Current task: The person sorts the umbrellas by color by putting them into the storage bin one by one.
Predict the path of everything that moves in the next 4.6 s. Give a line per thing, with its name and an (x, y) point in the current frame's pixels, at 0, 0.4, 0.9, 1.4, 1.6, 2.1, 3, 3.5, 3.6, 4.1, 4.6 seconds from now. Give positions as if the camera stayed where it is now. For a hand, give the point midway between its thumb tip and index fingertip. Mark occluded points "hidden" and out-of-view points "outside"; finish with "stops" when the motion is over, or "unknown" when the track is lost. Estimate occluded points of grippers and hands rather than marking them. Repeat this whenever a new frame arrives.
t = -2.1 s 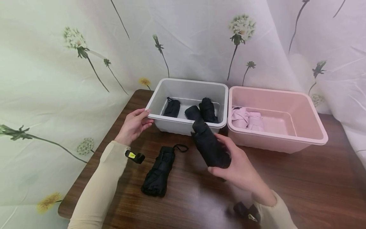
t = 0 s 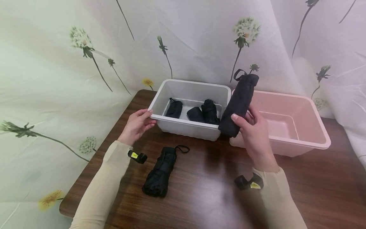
black folded umbrella in sleeve: (238, 106) (231, 103) (228, 101) (223, 101) (219, 99) (214, 99) (200, 102) (185, 109) stops
right hand: (229, 106) (223, 103) (220, 99) (215, 99) (212, 98) (205, 98) (206, 99) (205, 103) (204, 104) (190, 117) (173, 138)

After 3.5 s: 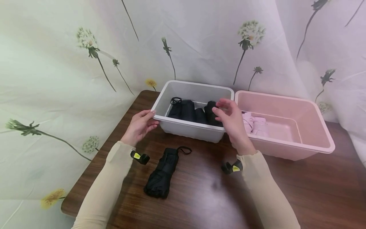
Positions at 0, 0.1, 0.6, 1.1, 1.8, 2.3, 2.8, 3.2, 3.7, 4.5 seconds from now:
black folded umbrella with wrist loop: (162, 173) (162, 173) (162, 173) (162, 173) (162, 173) (162, 173) (169, 179) (173, 179) (177, 178) (178, 180)
right hand: (209, 104) (208, 106) (194, 118) (176, 139) (153, 165) (149, 170) (155, 176) (161, 170) (170, 172) (173, 177)

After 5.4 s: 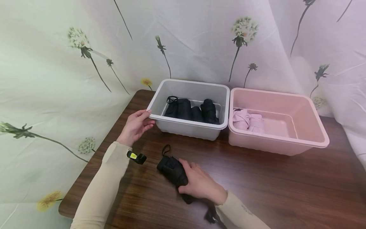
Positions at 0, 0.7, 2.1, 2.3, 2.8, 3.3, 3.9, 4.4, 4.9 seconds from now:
black folded umbrella with wrist loop: (177, 178) (176, 167) (210, 128) (216, 122) (226, 108) (226, 99) (219, 98) (215, 97) (212, 97)
right hand: (172, 173) (172, 166) (207, 128) (213, 123) (221, 108) (221, 100) (212, 98) (209, 98) (206, 97)

